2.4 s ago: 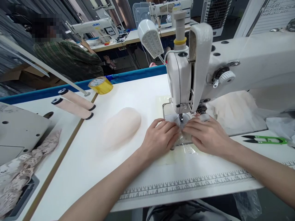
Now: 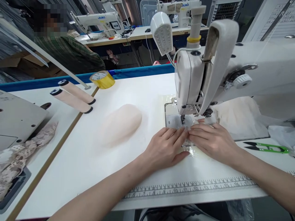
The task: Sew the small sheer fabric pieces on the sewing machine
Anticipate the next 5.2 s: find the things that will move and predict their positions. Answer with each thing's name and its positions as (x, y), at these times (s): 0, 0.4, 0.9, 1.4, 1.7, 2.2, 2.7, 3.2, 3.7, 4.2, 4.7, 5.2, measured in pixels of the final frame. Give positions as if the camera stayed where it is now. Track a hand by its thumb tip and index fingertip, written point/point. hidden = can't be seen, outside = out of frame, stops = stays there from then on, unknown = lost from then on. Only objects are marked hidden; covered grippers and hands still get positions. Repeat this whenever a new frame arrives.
sheer pale pink fabric piece: (186, 130) (185, 130) (184, 128) (183, 127) (183, 127) (182, 126) (183, 125) (182, 136) (179, 141) (185, 145) stops
left hand: (189, 150)/(188, 135) (181, 144)/(186, 136) (180, 140)/(186, 132) (180, 137)/(185, 129) (183, 145)/(185, 135) (182, 138)/(183, 127) (181, 133)/(181, 121) (186, 154)/(186, 145) (169, 133)/(164, 133) (180, 140)/(184, 139) (196, 155)/(181, 140) (183, 142)/(180, 138)
right hand: (194, 137)/(189, 138) (194, 137)/(188, 139) (193, 134)/(187, 134) (193, 132)/(185, 132) (193, 135)/(187, 132) (189, 132)/(185, 126) (190, 130)/(187, 122) (193, 138)/(184, 136) (197, 143)/(191, 152) (189, 144)/(180, 128) (185, 140)/(191, 145) (188, 141)/(188, 140)

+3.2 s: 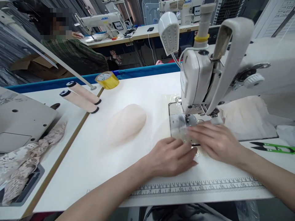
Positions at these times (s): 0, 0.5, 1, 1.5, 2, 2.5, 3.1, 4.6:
sheer pale pink fabric piece: (187, 135) (183, 140) (190, 144) (192, 144) (193, 144) (191, 147) (190, 145) (193, 150)
left hand: (192, 153)/(191, 144) (174, 132)/(168, 132) (185, 139)/(189, 138) (201, 154)/(186, 139) (188, 141)/(185, 137) (191, 143)/(186, 139) (184, 140)/(184, 145) (189, 145)/(196, 142)
right hand: (198, 137)/(188, 135) (202, 143)/(196, 151) (194, 143)/(185, 128) (190, 140)/(196, 144) (194, 140)/(193, 140) (190, 143)/(192, 144) (196, 143)/(193, 137) (204, 148)/(192, 149)

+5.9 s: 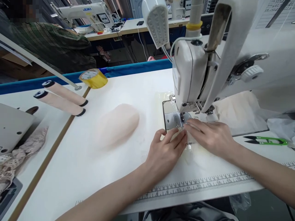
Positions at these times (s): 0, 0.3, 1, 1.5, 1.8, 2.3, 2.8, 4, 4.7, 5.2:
sheer pale pink fabric piece: (188, 135) (188, 133) (186, 130) (186, 129) (186, 129) (190, 131) (190, 122) (186, 130) (185, 124) (184, 124)
left hand: (184, 141)/(188, 137) (186, 140)/(188, 132) (188, 139)/(187, 127) (188, 138)/(186, 127) (187, 138)/(186, 125) (184, 138)/(189, 128) (183, 121)/(187, 128) (185, 144)/(188, 133) (186, 136)/(185, 125) (185, 137)/(186, 127)
right hand: (194, 127)/(188, 126) (191, 128)/(188, 120) (190, 125)/(187, 116) (190, 124)/(187, 115) (192, 123)/(188, 115) (197, 131)/(196, 135) (197, 124)/(193, 123) (196, 132)/(191, 133) (197, 125)/(189, 123) (199, 127)/(187, 123)

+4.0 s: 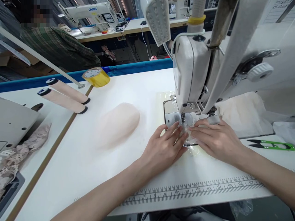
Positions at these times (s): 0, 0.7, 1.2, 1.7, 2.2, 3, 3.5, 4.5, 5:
sheer pale pink fabric piece: (186, 131) (186, 125) (185, 125) (185, 125) (184, 125) (183, 125) (187, 127) (185, 125) (184, 123)
left hand: (186, 146)/(189, 135) (186, 138)/(186, 126) (185, 139)/(186, 128) (186, 137)/(186, 127) (186, 136)/(185, 125) (174, 127)/(176, 115) (181, 135)/(180, 123) (191, 145)/(187, 127) (191, 145)/(187, 127)
right hand: (197, 134)/(192, 135) (198, 126)/(190, 124) (200, 128)/(188, 124) (199, 127)/(189, 123) (199, 127)/(188, 120) (210, 124)/(202, 128) (206, 135)/(190, 133) (201, 131)/(190, 126) (201, 130)/(189, 123)

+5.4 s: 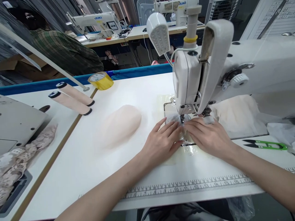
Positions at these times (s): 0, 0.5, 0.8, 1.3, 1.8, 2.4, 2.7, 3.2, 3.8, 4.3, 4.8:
sheer pale pink fabric piece: (182, 123) (187, 125) (187, 124) (190, 125) (188, 127) (183, 125) (183, 124) (182, 122) (182, 121) (181, 118) (170, 136)
left hand: (183, 140)/(184, 129) (186, 128)/(184, 123) (181, 123)/(183, 123) (181, 123)/(184, 125) (184, 135)/(187, 131) (181, 140)/(186, 133) (182, 139)/(186, 131) (181, 135)/(186, 127) (183, 142)/(186, 132) (182, 133)/(184, 124) (167, 132)/(168, 138)
right hand: (195, 129)/(186, 126) (190, 124)/(188, 124) (189, 123)/(189, 123) (189, 122)/(189, 123) (191, 133)/(188, 134) (192, 138)/(188, 137) (191, 137)/(187, 134) (194, 132)/(187, 128) (201, 129)/(187, 128) (199, 126)/(187, 124) (187, 142)/(176, 128)

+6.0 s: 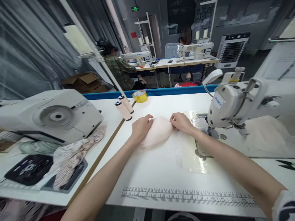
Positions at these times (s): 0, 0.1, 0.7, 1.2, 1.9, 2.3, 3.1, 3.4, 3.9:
sheer pale pink fabric piece: (159, 130) (159, 130) (161, 129) (161, 134) (168, 133) stops
sheer pale pink fabric piece: hidden hidden hidden hidden (267, 129) outside (256, 168) (254, 171) (228, 171)
left hand: (152, 121)/(153, 119) (152, 119)/(153, 117) (161, 142)/(155, 120) (160, 143)/(153, 120) (237, 192)/(252, 177) (284, 161)/(283, 141) (242, 158)/(239, 148) (235, 149)/(230, 150) (225, 146)/(222, 152)
right hand: (167, 121)/(169, 118) (169, 121)/(170, 118) (157, 111)/(156, 110) (167, 127)/(163, 120) (281, 130)/(279, 125) outside (284, 178)/(268, 165) outside (287, 123)/(281, 119)

